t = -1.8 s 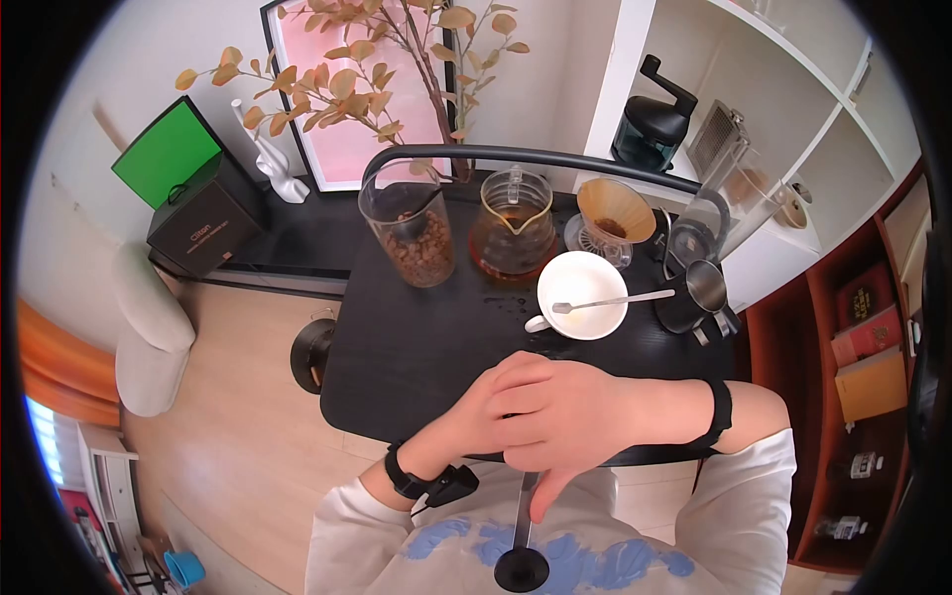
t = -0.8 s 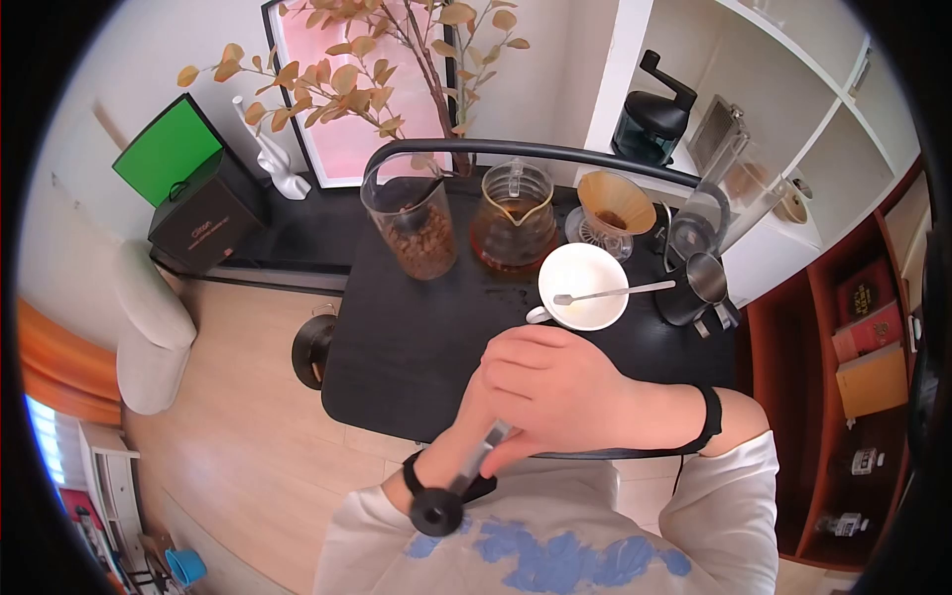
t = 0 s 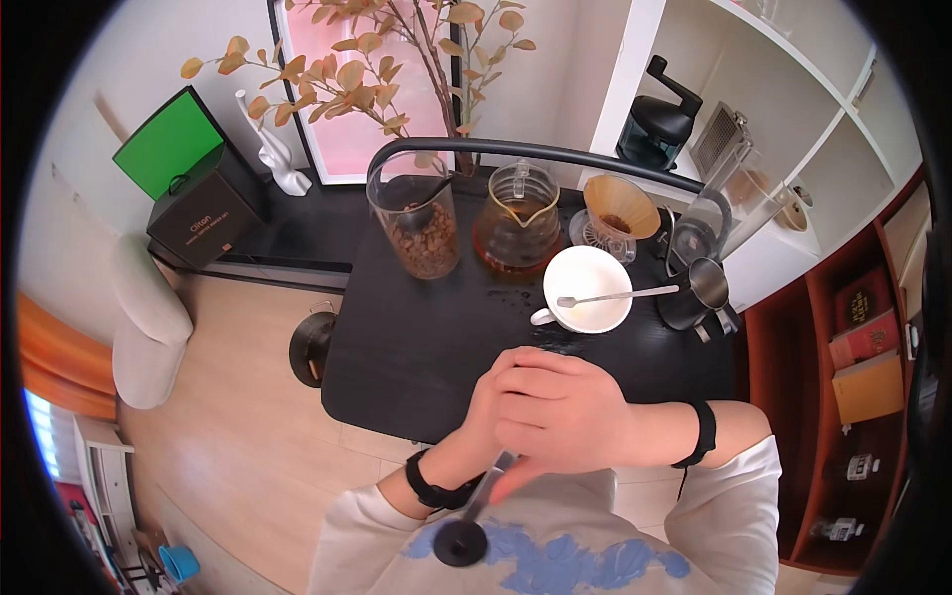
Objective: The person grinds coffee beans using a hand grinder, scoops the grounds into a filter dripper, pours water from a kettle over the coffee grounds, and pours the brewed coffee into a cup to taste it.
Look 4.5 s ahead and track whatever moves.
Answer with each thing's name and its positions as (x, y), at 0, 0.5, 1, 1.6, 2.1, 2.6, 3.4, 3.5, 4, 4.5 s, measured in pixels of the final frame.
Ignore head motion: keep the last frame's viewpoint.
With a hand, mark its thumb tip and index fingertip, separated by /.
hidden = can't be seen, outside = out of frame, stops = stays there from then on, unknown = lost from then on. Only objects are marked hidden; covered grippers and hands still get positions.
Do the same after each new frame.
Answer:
black hand coffee grinder with metal crank: (506, 454) (517, 441) (515, 445) (505, 428) (525, 453) (501, 435) (520, 453) (518, 451) (493, 418) (540, 393)
left hand: (546, 410)/(542, 363) (552, 412)/(554, 355) (553, 398)/(550, 359) (561, 406)/(563, 360) (557, 416)/(560, 365) (535, 448)/(535, 400) (556, 415)/(559, 370) (559, 412)/(558, 366) (539, 456)/(535, 399) (557, 427)/(556, 350)
right hand: (495, 485)/(515, 427) (516, 472)/(528, 410) (510, 482)/(526, 420) (499, 461)/(527, 404) (529, 496)/(535, 431) (489, 469)/(513, 412) (524, 499)/(536, 431) (518, 496)/(536, 429) (480, 454)/(509, 400) (532, 442)/(520, 359)

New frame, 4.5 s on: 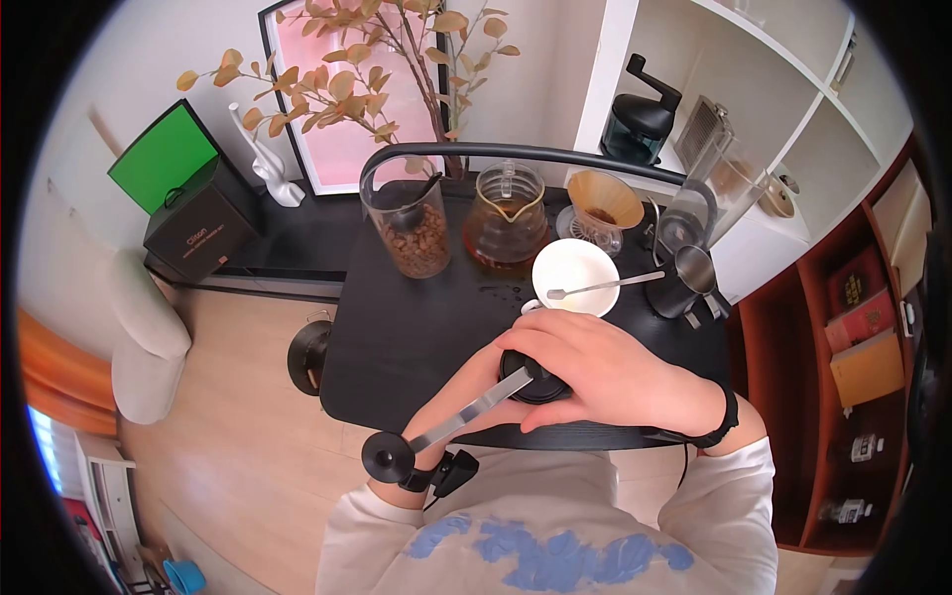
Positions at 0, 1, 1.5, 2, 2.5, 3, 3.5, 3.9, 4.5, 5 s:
black hand coffee grinder with metal crank: (533, 376) (521, 409) (518, 405) (509, 401) (497, 398) (526, 391) (537, 450) (522, 403) (521, 386) (523, 391)
left hand: (551, 411)/(546, 337) (509, 456)/(554, 400) (548, 442)/(533, 366) (541, 435)/(520, 362) (537, 425)/(508, 367) (550, 438)/(542, 389) (549, 449)/(571, 405) (537, 435)/(516, 373) (527, 421)/(511, 367) (529, 427)/(509, 365)
right hand: (526, 424)/(510, 341) (546, 435)/(497, 359) (536, 434)/(541, 359) (521, 421)/(545, 361) (530, 434)/(541, 333) (507, 431)/(507, 362) (535, 478)/(499, 429) (508, 437)/(504, 359) (494, 423)/(509, 348) (493, 423)/(508, 355)

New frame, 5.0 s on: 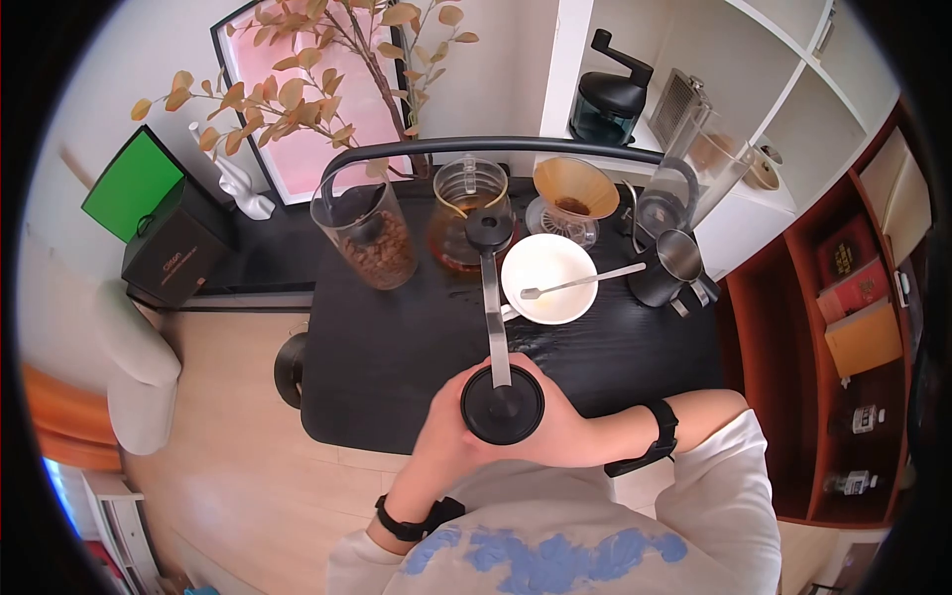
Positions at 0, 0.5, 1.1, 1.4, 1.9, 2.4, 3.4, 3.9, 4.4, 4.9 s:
black hand coffee grinder with metal crank: (501, 403) (506, 396) (499, 402) (488, 398) (506, 352) (437, 331) (400, 317) stops
small grinder catch cup with coffee grounds: hidden (445, 416) (442, 420) (440, 409) (436, 392) (422, 400) (424, 395) (430, 394) (436, 395) (462, 391)
black long-handled coffee scoop: (367, 213) (367, 213) (367, 213) (367, 213) (367, 213) (367, 213) (362, 206) (424, 172) (553, 369) (553, 383)
left hand: (512, 439)/(485, 376) (470, 436)/(456, 382) (472, 442)/(463, 375) (494, 428)/(467, 369) (456, 415)/(429, 360) (448, 419)/(415, 370) (453, 415)/(417, 364) (454, 419)/(421, 369) (450, 412)/(422, 367) (452, 411)/(445, 372)
right hand: (471, 443)/(480, 372) (471, 438)/(474, 376) (463, 440)/(465, 372) (454, 432)/(460, 365) (468, 399)/(468, 315) (424, 373)/(432, 306) (346, 236)/(365, 187) (472, 169)/(450, 164) (618, 358)/(601, 359) (605, 375)/(591, 375)

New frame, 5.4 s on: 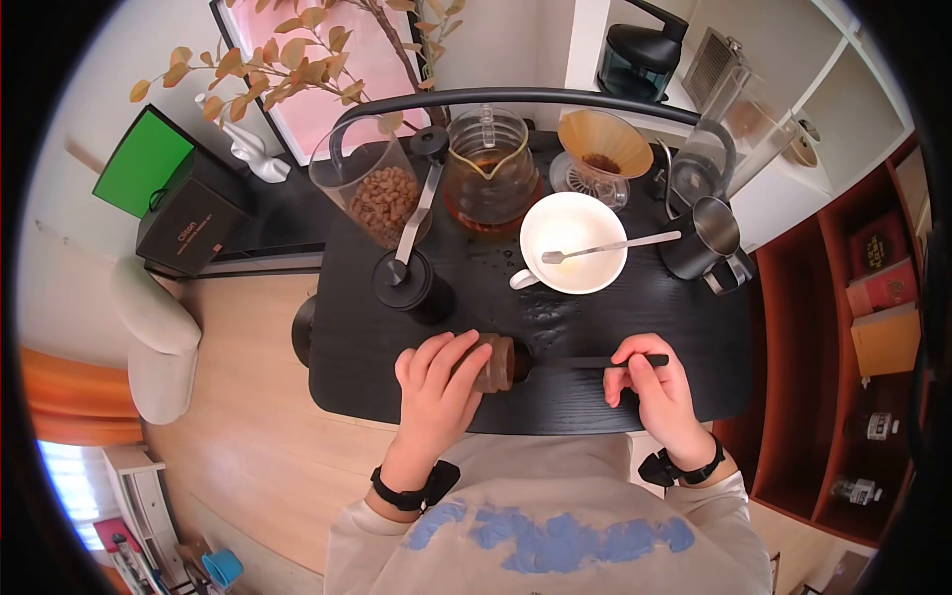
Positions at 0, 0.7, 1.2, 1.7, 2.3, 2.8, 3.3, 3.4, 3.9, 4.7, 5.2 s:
small grinder catch cup with coffee grounds: (492, 363) (465, 368) stops
black long-handled coffee scoop: (577, 361) (616, 324) (693, 150) (683, 157) (572, 220) (364, 181) stops
steel gooseneck kettle: (702, 239) (702, 239) (702, 239) (702, 239) (702, 239) (702, 239) (702, 239) (702, 239) (712, 231) (732, 227) (735, 213)
left hand: (468, 382)/(482, 350) (487, 387)/(449, 334) (489, 388)/(455, 333) stops
right hand: (632, 357)/(616, 356) (712, 330)/(686, 324) (759, 191)/(739, 172) (742, 201)/(723, 181) (671, 227)/(631, 213) (425, 130)/(406, 115) (765, 258)/(766, 247) (759, 270)/(755, 272) (753, 253)/(742, 283) (795, 231)/(791, 272) (807, 212)/(802, 258)

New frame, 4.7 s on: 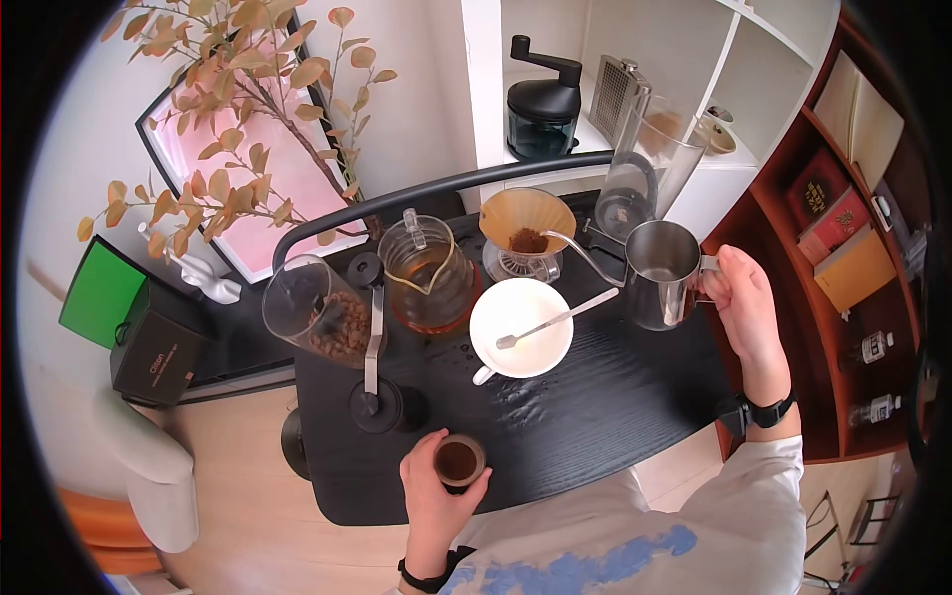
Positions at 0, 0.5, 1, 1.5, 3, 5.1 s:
steel gooseneck kettle: (660, 274) (660, 262) (661, 258) (663, 258) (664, 256) (659, 306)
right hand: (725, 244)/(731, 283) (732, 224)/(738, 268) (733, 218)/(733, 255) (737, 218)/(734, 251) (735, 221)/(733, 254) (705, 315)/(707, 308)

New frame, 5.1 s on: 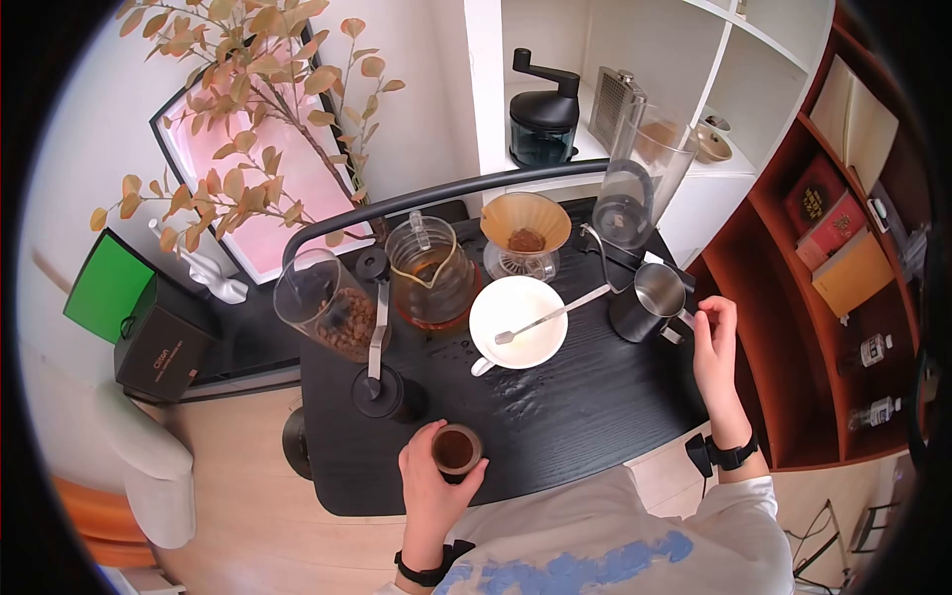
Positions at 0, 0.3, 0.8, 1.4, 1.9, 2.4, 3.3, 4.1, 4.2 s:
white coffee cup: (518, 321) (518, 321) (518, 321) (518, 321) (518, 321) (518, 321) (486, 370) stops
long metal stirring spoon: (552, 314) (552, 314) (552, 314) (552, 314) (552, 314) (551, 314) (525, 365) stops
right hand: (697, 314)/(698, 307) (651, 356)/(649, 348) (594, 406)/(592, 360) (574, 436)/(564, 391) (577, 430)/(565, 388) (566, 346)/(548, 301) (559, 277)/(550, 269) (540, 270)/(533, 284) (540, 269)/(533, 283)

